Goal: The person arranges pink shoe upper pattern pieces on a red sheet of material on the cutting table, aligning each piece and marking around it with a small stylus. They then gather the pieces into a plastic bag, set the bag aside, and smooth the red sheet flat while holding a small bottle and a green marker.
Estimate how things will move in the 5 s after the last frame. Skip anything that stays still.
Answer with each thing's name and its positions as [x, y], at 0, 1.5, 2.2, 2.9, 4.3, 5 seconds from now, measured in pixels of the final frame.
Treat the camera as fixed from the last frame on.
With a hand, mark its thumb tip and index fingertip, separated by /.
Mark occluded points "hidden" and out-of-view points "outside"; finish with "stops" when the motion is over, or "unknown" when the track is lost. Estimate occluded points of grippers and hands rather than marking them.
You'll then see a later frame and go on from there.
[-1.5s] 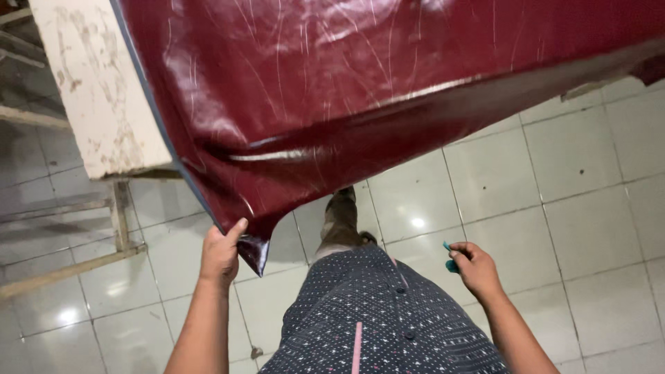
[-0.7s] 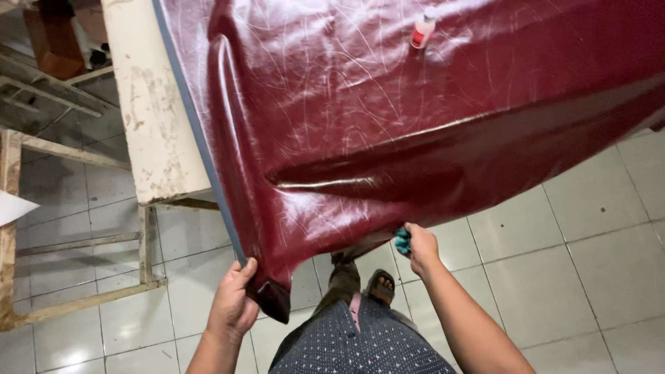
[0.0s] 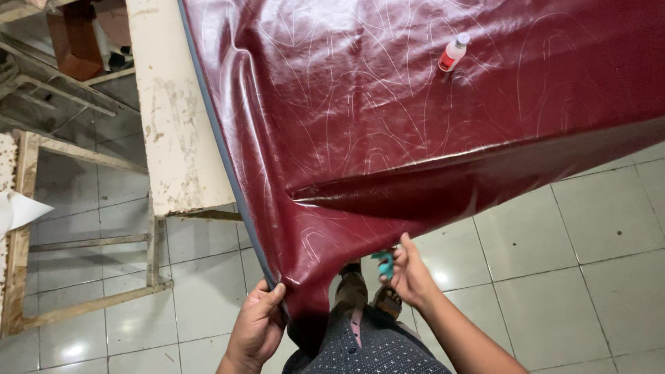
glossy dark red leather sheet: [410, 109] [442, 178] [416, 188] [435, 175] [421, 25] [407, 10]
small teal cloth wad: [386, 263] hidden hidden hidden [479, 178] [481, 100]
left hand: [278, 283]/[289, 270] [468, 337]/[500, 351] [402, 310]/[387, 305] [436, 334]/[435, 302] [381, 121]/[379, 93] [375, 111]/[375, 88]
right hand: [391, 231]/[376, 244] [517, 331]/[489, 329] [503, 359]/[495, 358] outside [483, 172]/[477, 162] [488, 83]/[488, 81]

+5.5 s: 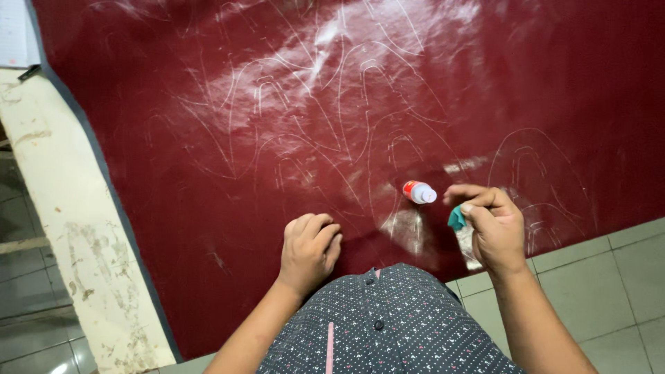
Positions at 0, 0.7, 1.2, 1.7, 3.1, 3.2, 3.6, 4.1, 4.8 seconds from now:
small plastic bottle with red label: [419, 192] [425, 197] [411, 204] [399, 199] [285, 199] [288, 199] [286, 200] [285, 202] [348, 201]
small teal cloth wad: [456, 218] [454, 206] [430, 214] [409, 217] [467, 170] [471, 178] [457, 155] [426, 120] [428, 188]
left hand: [341, 237]/[339, 226] [432, 214]/[435, 183] [413, 213]/[419, 189] [395, 204]/[410, 188] [312, 199]/[280, 183] [313, 199]/[281, 183] [311, 199]/[280, 185] [309, 200]/[276, 186] [351, 213]/[342, 190]
right hand: [465, 207]/[468, 206] [456, 212]/[458, 201] [438, 214]/[435, 207] [420, 211]/[415, 204] [467, 172]/[470, 170] [472, 180]/[473, 179] [459, 159]/[461, 156] [433, 127]/[434, 125] [436, 190]/[425, 178]

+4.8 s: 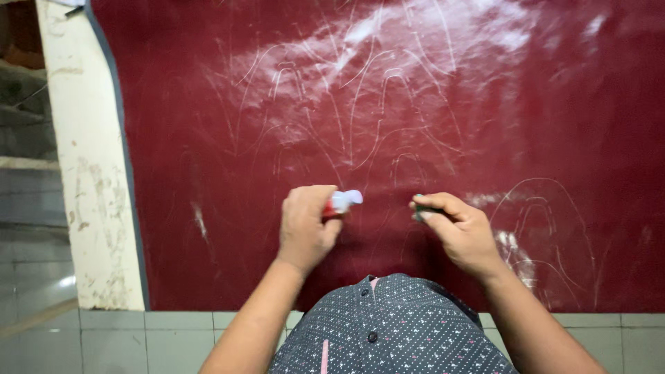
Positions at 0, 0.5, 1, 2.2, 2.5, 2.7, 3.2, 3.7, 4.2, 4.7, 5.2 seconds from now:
small plastic bottle with red label: [338, 203] [349, 220] [355, 219] [233, 170] [243, 169] stops
small teal cloth wad: [421, 211] [379, 217] [377, 220] [470, 124] [451, 107] [433, 84] [436, 85] [460, 110] [474, 131] [451, 128] [437, 113]
left hand: [335, 215]/[331, 190] [343, 232]/[350, 204] [345, 231]/[359, 207] [258, 165]/[226, 157] [264, 165]/[234, 159] [265, 167]/[235, 161] stops
right hand: [428, 215]/[420, 200] [387, 223]/[380, 213] [384, 221]/[376, 217] [471, 125]/[471, 114] [456, 110]/[458, 104] [438, 90]/[440, 85] [440, 90]/[442, 87] [463, 122]/[463, 119] [468, 144]/[467, 139] [458, 132]/[458, 129] [452, 112]/[452, 110]

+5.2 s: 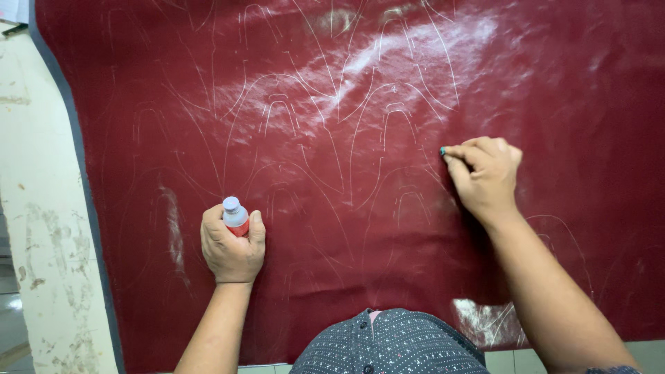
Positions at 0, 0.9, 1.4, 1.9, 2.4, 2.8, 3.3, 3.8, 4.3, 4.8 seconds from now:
small plastic bottle with red label: [236, 217] [236, 217] [237, 216] [238, 213] [379, 159] [418, 122] [400, 105] [434, 137] [274, 134] [269, 138]
small teal cloth wad: [443, 152] [460, 186] [457, 194] [509, 155] [456, 159] [458, 160] [454, 156] [448, 156] [421, 123] [419, 102]
left hand: [259, 213]/[227, 206] [259, 213]/[226, 206] [259, 213]/[227, 206] [262, 213]/[231, 201] [381, 179]/[369, 143] [410, 134]/[417, 110] [395, 117]/[404, 91] [426, 145]/[428, 132] [300, 140]/[268, 121] [287, 144]/[258, 124]
right hand: [459, 151]/[458, 149] [465, 195]/[466, 192] [460, 195]/[459, 190] [505, 161]/[505, 156] [454, 169]/[457, 153] [455, 168]/[461, 155] [454, 164]/[460, 153] [452, 165]/[454, 154] [421, 135]/[424, 130] [411, 119]/[413, 115]

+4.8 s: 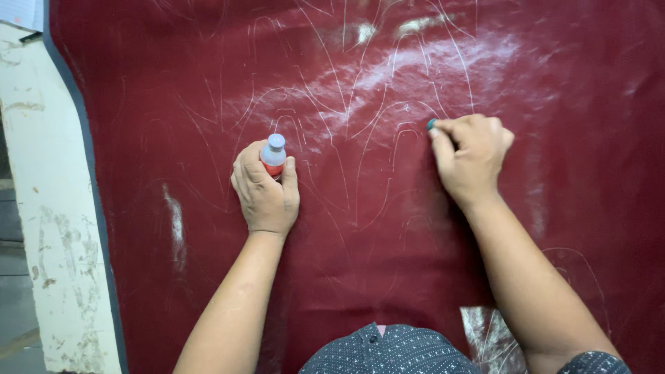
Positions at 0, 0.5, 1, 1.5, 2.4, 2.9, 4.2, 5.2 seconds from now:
small teal cloth wad: [431, 125] [419, 109] [418, 107] [411, 95] [364, 130] [389, 100] [348, 184] [346, 235]
right hand: [422, 141]/[424, 138] [410, 126]/[413, 124] [405, 123]/[408, 123] [407, 105]/[412, 106] [385, 122]/[382, 123] [381, 126]/[380, 129] [358, 183]/[357, 183] [366, 227]/[355, 222]

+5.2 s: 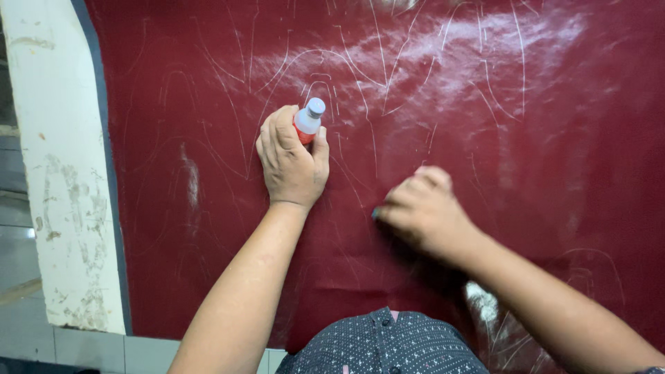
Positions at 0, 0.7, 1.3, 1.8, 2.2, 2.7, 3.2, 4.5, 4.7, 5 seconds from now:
small teal cloth wad: [375, 214] [401, 193] [429, 145] [409, 195] [423, 145] [407, 155] [411, 141] [470, 109] [465, 102] [479, 77]
right hand: [397, 208]/[387, 201] [416, 204]/[407, 196] [439, 160]/[437, 154] [423, 181]/[419, 177] [427, 155]/[428, 153] [428, 144]/[430, 141] [439, 130]/[438, 128] [484, 108]/[488, 106] [481, 101]/[484, 96] [476, 91]/[480, 87]

